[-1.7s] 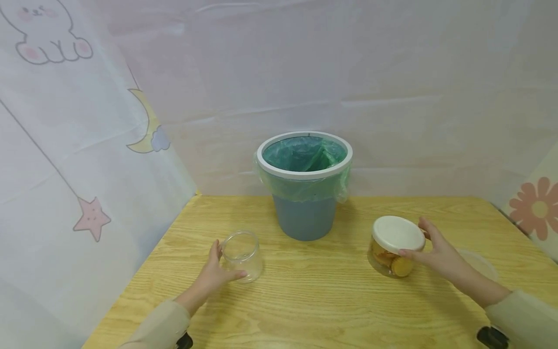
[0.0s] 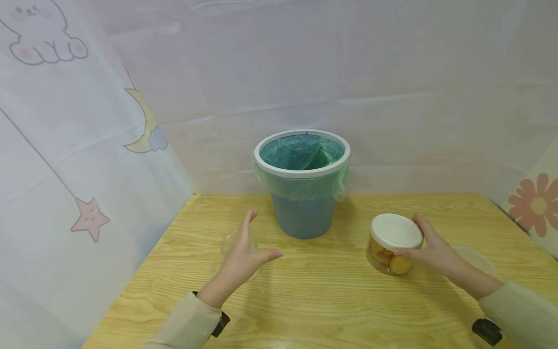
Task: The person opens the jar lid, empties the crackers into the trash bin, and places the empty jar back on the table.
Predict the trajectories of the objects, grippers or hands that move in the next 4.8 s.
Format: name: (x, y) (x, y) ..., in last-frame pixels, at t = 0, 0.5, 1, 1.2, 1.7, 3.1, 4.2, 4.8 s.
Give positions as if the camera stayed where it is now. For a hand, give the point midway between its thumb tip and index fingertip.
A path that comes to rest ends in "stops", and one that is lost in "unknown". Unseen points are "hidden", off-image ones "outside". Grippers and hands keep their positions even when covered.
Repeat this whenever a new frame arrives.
left hand: (273, 230) (294, 236) (312, 241) (317, 242) (327, 242) (357, 242) (379, 246) (381, 246)

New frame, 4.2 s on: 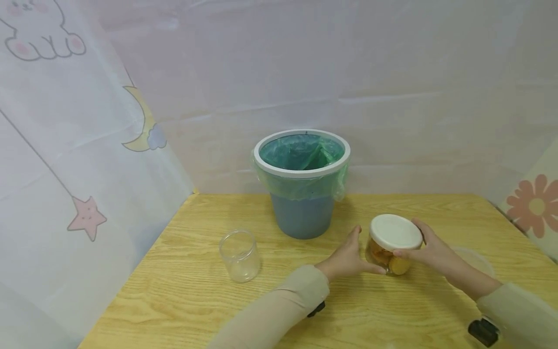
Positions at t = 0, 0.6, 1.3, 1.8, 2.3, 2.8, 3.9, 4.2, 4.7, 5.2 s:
left hand: (379, 247) (380, 246) (400, 246) (407, 244) stops

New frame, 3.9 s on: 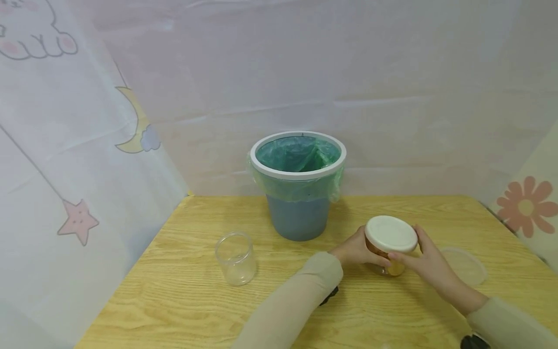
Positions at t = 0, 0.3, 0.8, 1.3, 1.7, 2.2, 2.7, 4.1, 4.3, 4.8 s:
right hand: (409, 237) (409, 235) (409, 235) (414, 233) (420, 238) (419, 238) (419, 235) (426, 236) (422, 238) (417, 238)

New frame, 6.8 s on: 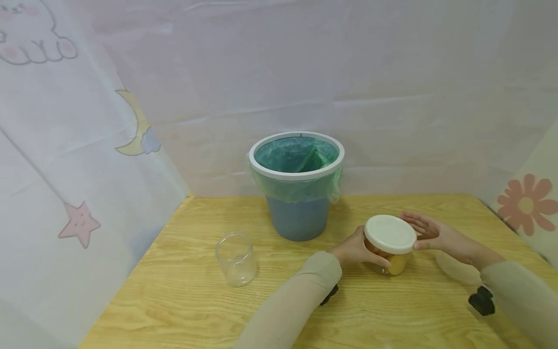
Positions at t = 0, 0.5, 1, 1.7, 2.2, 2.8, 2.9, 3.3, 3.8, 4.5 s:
right hand: (415, 226) (422, 226) (409, 236) (412, 233) (412, 231) (421, 236) (421, 237) (415, 237) (412, 237) (412, 233)

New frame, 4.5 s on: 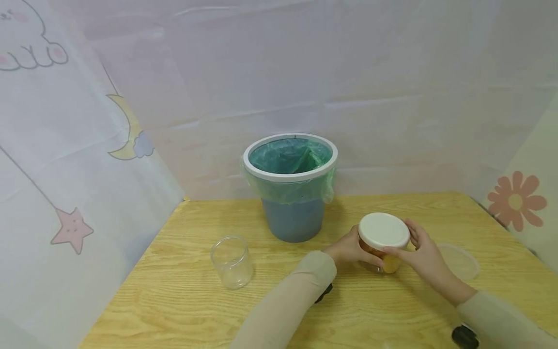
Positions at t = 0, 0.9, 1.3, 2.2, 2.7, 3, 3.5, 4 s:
white jar lid: (385, 231) (392, 220) (405, 214) (426, 211) (429, 212) (432, 212) (440, 215) hidden
left hand: (394, 244) (384, 233) (385, 229) stops
right hand: (405, 232) (416, 219) (430, 214) (450, 211) (453, 212) (455, 213) (462, 214) unknown

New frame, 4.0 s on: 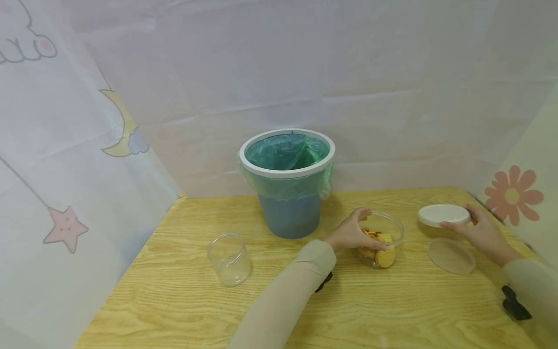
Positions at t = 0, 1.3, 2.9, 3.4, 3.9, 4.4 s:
clear cracker jar: (379, 240) (380, 240) (368, 238) (359, 238) (351, 241) (345, 244)
left hand: (386, 226) (384, 226) (373, 222) (363, 222) (355, 225) (348, 228)

